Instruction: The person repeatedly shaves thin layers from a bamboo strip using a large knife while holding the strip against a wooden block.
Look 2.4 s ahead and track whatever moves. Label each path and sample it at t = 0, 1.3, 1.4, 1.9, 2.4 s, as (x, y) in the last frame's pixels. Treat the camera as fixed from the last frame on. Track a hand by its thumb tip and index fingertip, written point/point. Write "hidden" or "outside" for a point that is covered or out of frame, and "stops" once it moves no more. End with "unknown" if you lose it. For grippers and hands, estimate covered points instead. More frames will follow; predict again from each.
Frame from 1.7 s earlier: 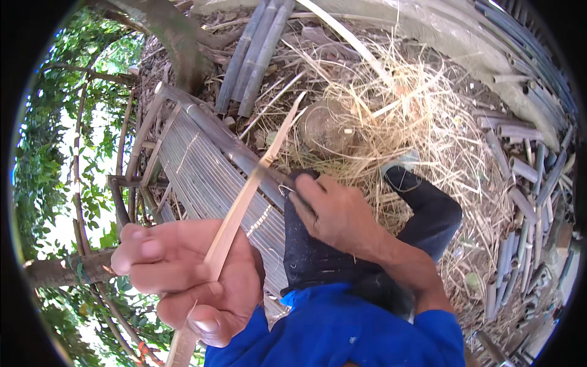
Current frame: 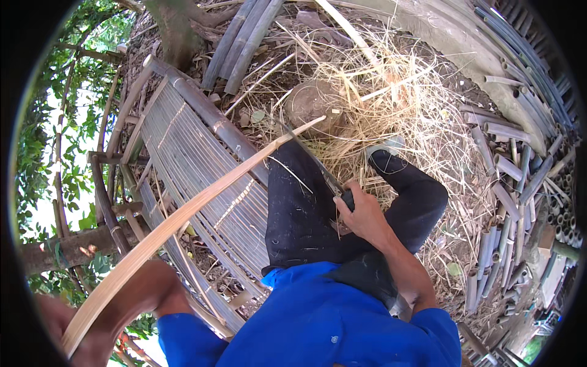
bamboo strip: (174, 223) (291, 134) (293, 126) (305, 121) (292, 101)
large knife: (312, 158) (284, 106) (263, 99) (290, 110) (343, 123)
right hand: (336, 201)/(345, 192) (325, 158)/(336, 141) (326, 158)/(340, 139) (326, 155)/(334, 145) (342, 131)/(348, 127)

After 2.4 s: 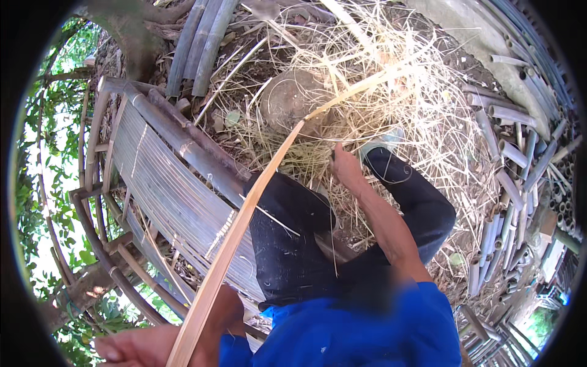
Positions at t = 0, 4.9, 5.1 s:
bamboo strip: (226, 252) (240, 142) (225, 130)
large knife: (332, 147) (296, 99) (305, 107)
right hand: (331, 158)/(339, 152) (309, 118)/(317, 114) (304, 118)/(315, 112)

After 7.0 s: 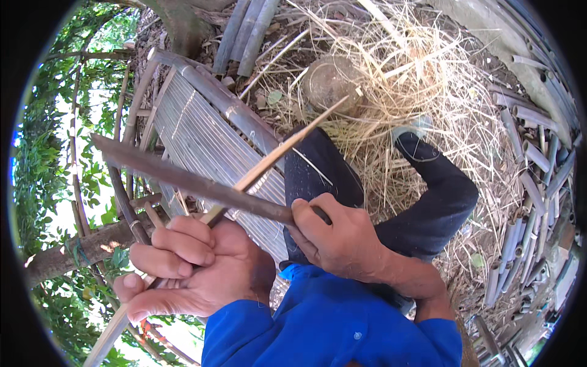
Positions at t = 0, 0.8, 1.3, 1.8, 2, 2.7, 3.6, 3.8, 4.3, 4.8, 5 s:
bamboo strip: (248, 180) (240, 154) (248, 135) (257, 114) (223, 120) (246, 182) (227, 169) (237, 157) (249, 138) (229, 141) (222, 155)
large knife: (206, 187) (313, 123) (304, 123) (361, 97) (342, 95) (208, 209) (294, 139) (271, 128) (353, 106) (337, 97) (315, 94)
left hand: (131, 321)/(136, 275) (118, 258)/(132, 222) (119, 218)/(138, 192) (125, 160)/(142, 154) (94, 182)/(110, 162) (147, 328)/(145, 271) (128, 281)/(136, 245) (135, 262)/(144, 228) (132, 214)/(150, 189) (120, 224)/(137, 198) (119, 243)/(132, 213)
right hand: (297, 215)/(303, 204) (328, 148)/(333, 143) (327, 136)/(332, 131) (370, 115)/(372, 112) (354, 122)/(359, 119) (306, 219)/(307, 203) (317, 159)/(324, 157) (319, 153)/(325, 149) (357, 117)/(361, 112) (353, 131)/(355, 112) (349, 141)/(346, 108)

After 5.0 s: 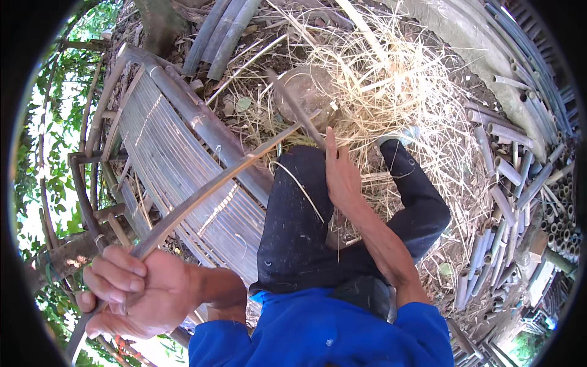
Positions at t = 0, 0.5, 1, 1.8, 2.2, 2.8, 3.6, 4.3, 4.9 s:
bamboo strip: (185, 209) (177, 290) (193, 182) (181, 190) (208, 208) (211, 129) hidden (293, 166) (314, 203)
large knife: (297, 109) (189, 208) (248, 141) (317, 156) (223, 159) (352, 122) (470, 115) (267, 200) (418, 36)
left hand: (91, 336)/(92, 304) outside/(104, 358) (78, 306)/(84, 276) (81, 345)/(86, 309) outside/(123, 336) (43, 277)/(63, 243) unknown
right hand: (332, 166)/(333, 129) (282, 257)/(281, 236) (293, 177)/(296, 169) (321, 168)/(329, 163) (297, 201)/(303, 196) (356, 146)/(363, 144) (448, 183)/(447, 196) (317, 249)/(362, 233) (456, 103)/(449, 120)

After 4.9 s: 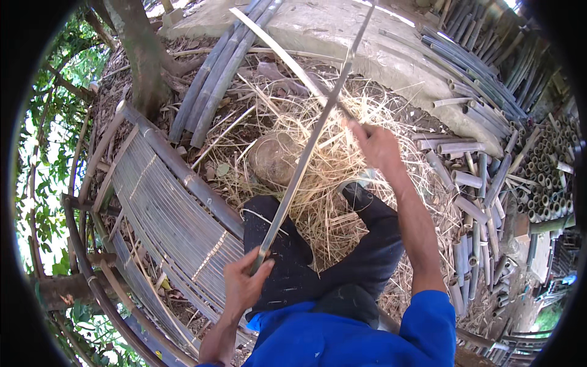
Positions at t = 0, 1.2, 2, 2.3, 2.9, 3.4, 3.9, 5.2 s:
bamboo strip: (293, 188) (297, 206) (306, 210) (304, 202) (296, 199) (318, 230) (303, 195) (297, 219)
large knife: (332, 99) (385, 93) (356, 115) (318, 157) (296, 189) (367, 111) (320, 152) (342, 116)
left hand: (271, 264)/(268, 251) (266, 290)/(266, 279) (280, 284)/(278, 272) (296, 244)/(298, 230) (289, 251)/(292, 237) (270, 317)/(272, 303) (297, 228)/(297, 218) (264, 316)/(265, 309)
right hand: (351, 123)/(360, 137) (389, 123)/(388, 143) (368, 133)/(381, 147) (337, 184)/(344, 193) (319, 207)/(335, 208) (361, 137)/(357, 153) (333, 184)/(336, 187) (357, 133)/(364, 155)

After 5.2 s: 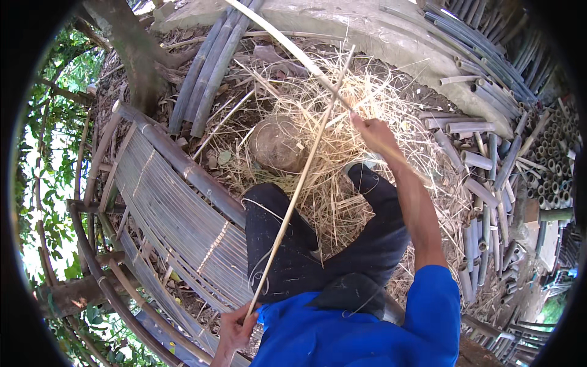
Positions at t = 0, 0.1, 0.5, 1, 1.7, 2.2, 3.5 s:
bamboo strip: (290, 211) (296, 212) (284, 201) (288, 215) (282, 212) (295, 226) (290, 225)
large knife: (337, 95) (354, 79) (302, 169) (285, 203) (293, 175) (364, 88) (341, 109)
left hand: (256, 313)/(258, 306) (255, 321)/(257, 315) (272, 252)/(273, 240) (282, 257)/(282, 246) (263, 283)/(260, 271) (256, 314)/(258, 306) (260, 311)/(266, 303)
right hand: (353, 114)/(363, 138) (367, 97)/(377, 118) (316, 186)/(326, 187) (310, 216)/(326, 207) (320, 186)/(338, 188) (372, 109)/(382, 130) (352, 129)/(364, 146)

